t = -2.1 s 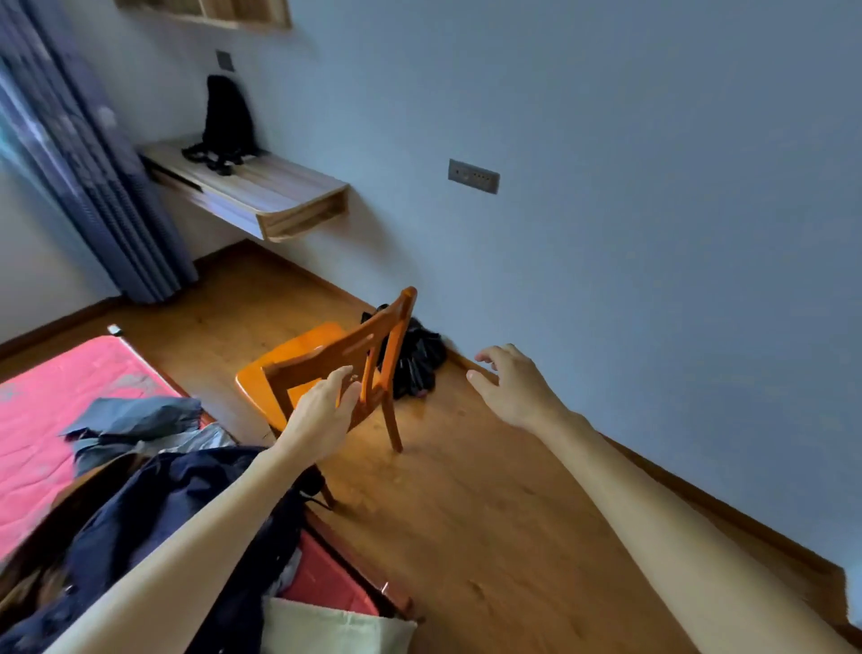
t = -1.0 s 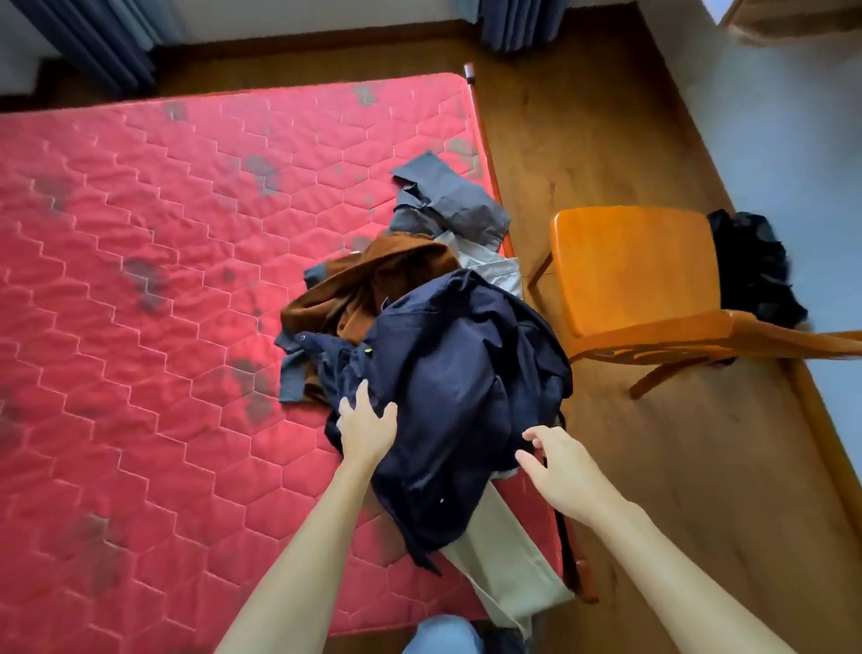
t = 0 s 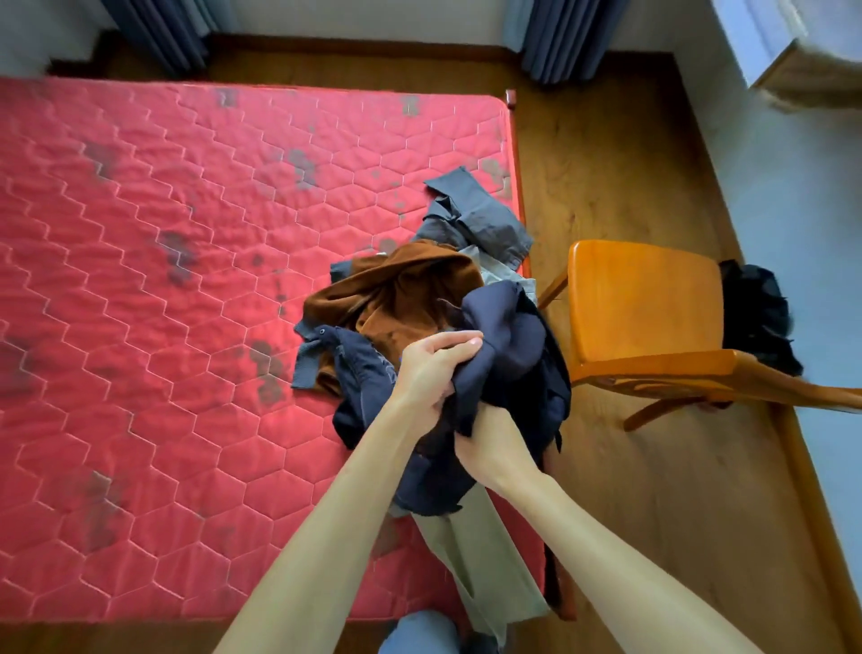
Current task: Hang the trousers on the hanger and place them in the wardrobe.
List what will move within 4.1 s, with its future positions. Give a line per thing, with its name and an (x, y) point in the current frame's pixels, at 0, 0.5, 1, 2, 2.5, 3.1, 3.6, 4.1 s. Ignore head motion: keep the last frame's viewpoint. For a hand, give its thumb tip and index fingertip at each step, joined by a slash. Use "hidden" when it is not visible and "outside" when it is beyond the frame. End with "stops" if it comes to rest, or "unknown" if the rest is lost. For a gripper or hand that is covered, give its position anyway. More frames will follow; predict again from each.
dark navy jacket: (471, 384) (502, 442) (579, 404) (813, 381) (616, 371) (437, 370) outside hidden
left hand: (476, 348)/(480, 340) (515, 255)/(524, 227) unknown
right hand: (454, 424)/(452, 420) (675, 349)/(644, 330) outside unknown

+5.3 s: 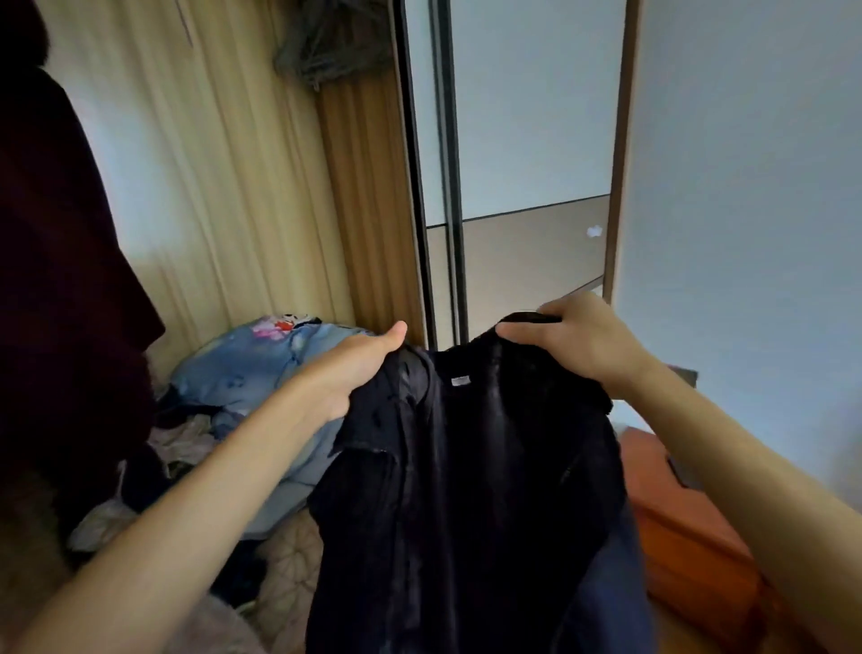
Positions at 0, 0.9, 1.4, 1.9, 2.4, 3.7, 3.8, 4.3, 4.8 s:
dark navy jacket: (471, 506) (341, 349) (230, 296) (201, 247) (193, 246) (271, 481) (284, 491) (414, 478) (514, 481)
blue wire hanger: hidden outside outside outside outside (404, 317) (421, 320) (470, 376) (512, 399)
left hand: (412, 317)/(393, 338) (296, 287)/(280, 284) (176, 162)/(185, 192) (183, 172)/(187, 203) (174, 171)/(183, 202) (179, 330)/(202, 361) (201, 339)/(217, 372) (390, 314)/(368, 348) (442, 325)/(427, 347)
right hand: (500, 327)/(540, 354) (370, 238)/(356, 229) (284, 183)/(282, 180) outside outside (380, 279)/(363, 295) (402, 282)/(388, 309) (430, 340)/(418, 361) (469, 301)/(396, 359)

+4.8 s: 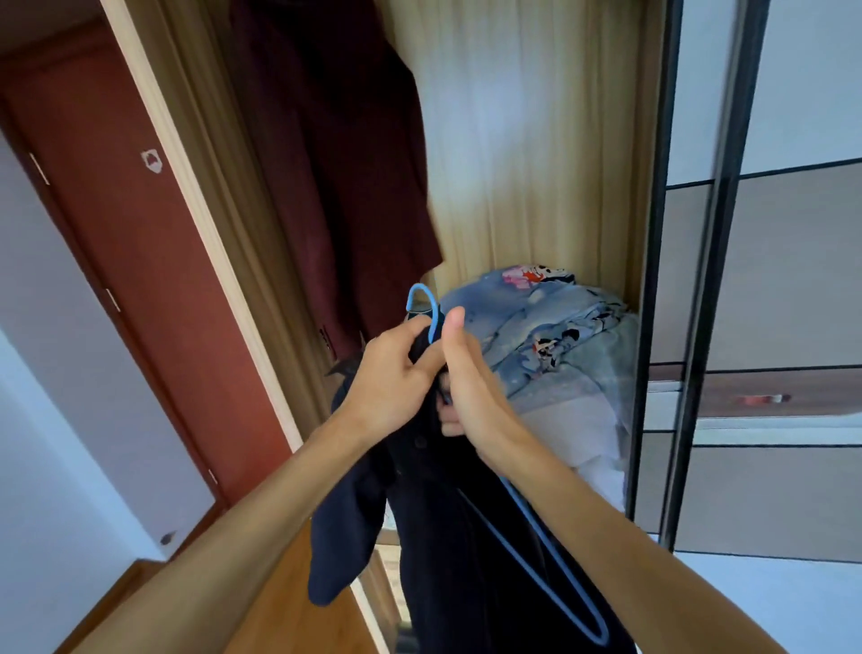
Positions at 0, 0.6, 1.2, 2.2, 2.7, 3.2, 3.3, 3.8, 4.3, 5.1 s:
dark navy jacket: (444, 526) (466, 529) (417, 549) (389, 514) (429, 478) (465, 356) (462, 316) (446, 183) (444, 104) (468, 94)
blue wire hanger: (465, 445) (429, 414) (330, 421) (310, 374) (394, 336) (419, 220) (422, 179) (426, 26) outside outside
left hand: (455, 330)/(451, 348) (404, 289)/(407, 311) (289, 351)/(245, 358) (295, 303)/(261, 349) (379, 318)/(359, 328) (386, 250)/(371, 233) (392, 209)/(388, 196) (405, 91)/(411, 59) outside (432, 2)/outside
right hand: (457, 314)/(420, 348) (496, 543)/(513, 503) (464, 429)/(468, 445) (410, 398)/(450, 381) (418, 349)/(448, 383) (438, 235)/(431, 257) (434, 180)/(426, 205) (406, 30)/(428, 61) outside outside

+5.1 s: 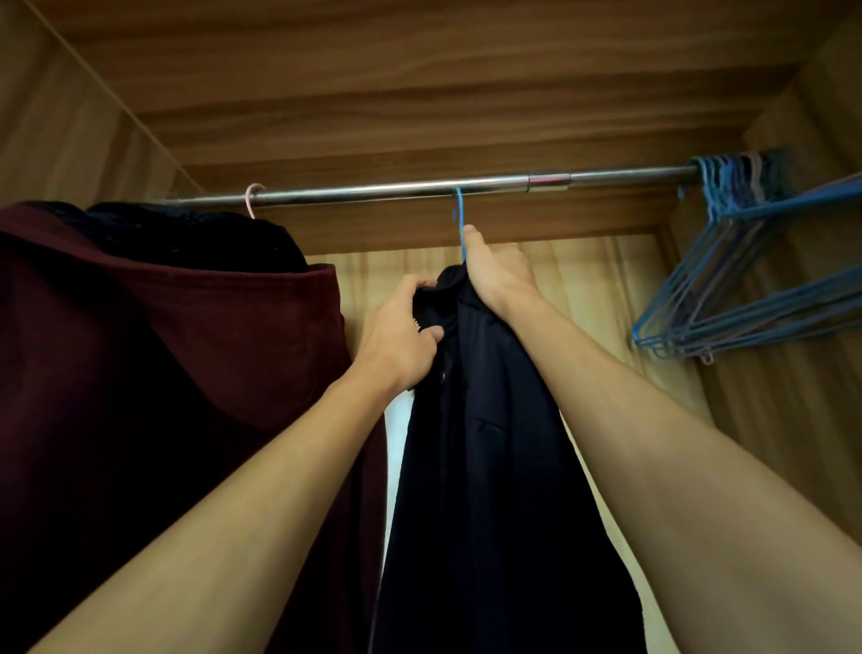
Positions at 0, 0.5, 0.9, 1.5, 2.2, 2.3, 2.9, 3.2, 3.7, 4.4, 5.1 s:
dark navy jacket: (498, 485) (468, 456) (472, 470) outside hidden hidden hidden hidden hidden hidden hidden
blue wire hanger: (462, 249) (457, 209) (456, 227) (441, 202) (483, 182) (483, 182) (483, 182) (483, 182) hidden hidden hidden
left hand: (439, 327)/(440, 281) (424, 301)/(433, 257) (422, 295)/(428, 261) (406, 255)/(386, 211) outside/(654, 444) unknown
right hand: (473, 224)/(468, 271) (460, 203)/(474, 242) (454, 205)/(470, 229) (448, 163)/(475, 193) outside unknown

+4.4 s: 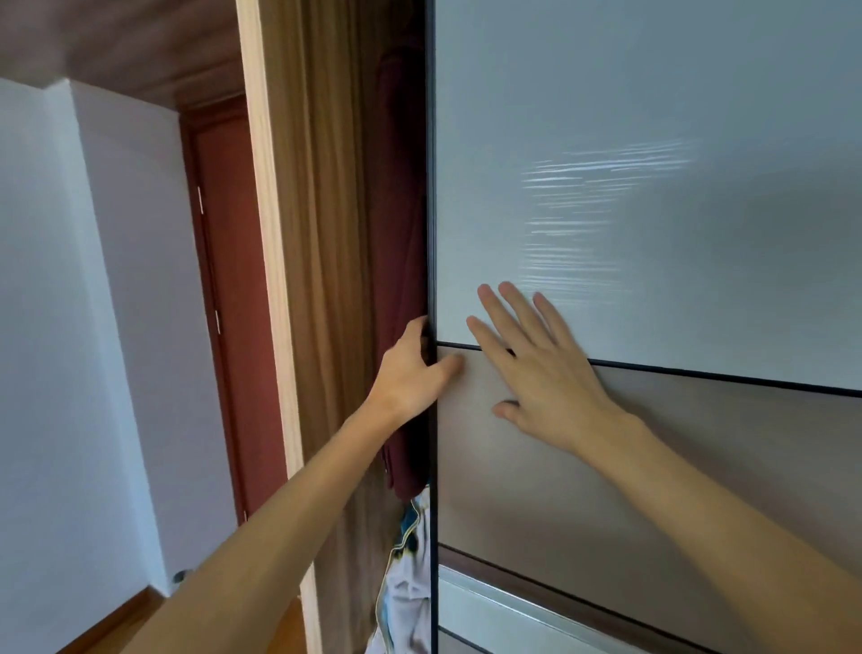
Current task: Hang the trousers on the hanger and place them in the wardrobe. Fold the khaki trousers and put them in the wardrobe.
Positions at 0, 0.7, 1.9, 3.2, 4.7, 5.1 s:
sliding wardrobe door: (646, 364) (577, 379) (267, 589) hidden hidden hidden
left hand: (459, 356)/(440, 319) (389, 429)/(378, 371) outside unknown
right hand: (503, 409)/(482, 315) (487, 416)/(461, 321) outside unknown

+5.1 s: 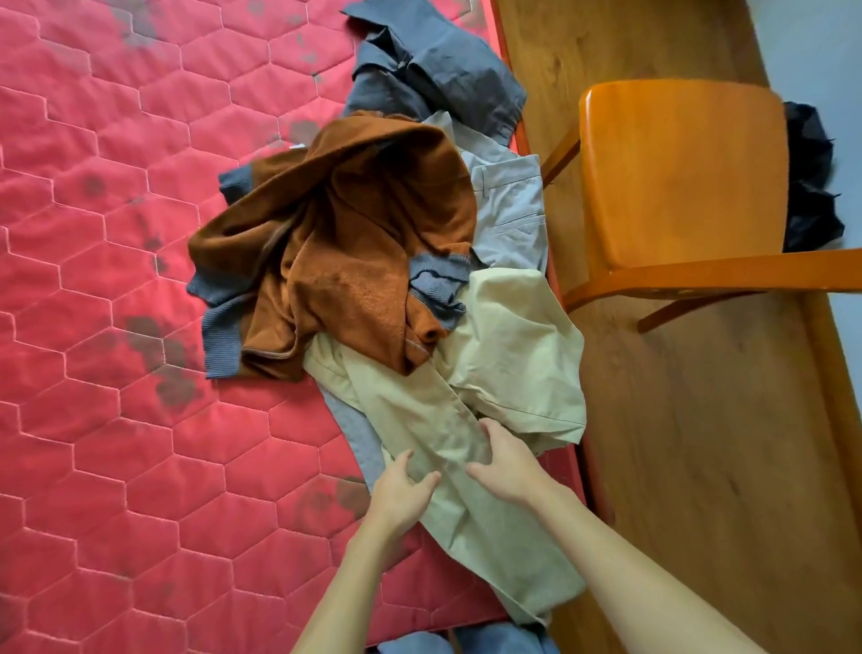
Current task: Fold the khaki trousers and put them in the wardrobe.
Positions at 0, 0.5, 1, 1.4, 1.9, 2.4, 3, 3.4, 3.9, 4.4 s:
khaki trousers: (465, 425) (454, 425) (438, 434) (379, 425) (29, 620) outside hidden hidden outside (233, 625)
left hand: (440, 474)/(410, 450) (367, 440)/(367, 458) (312, 438)/(379, 466) outside unknown
right hand: (464, 466)/(478, 425) (432, 505)/(387, 457) outside outside unknown

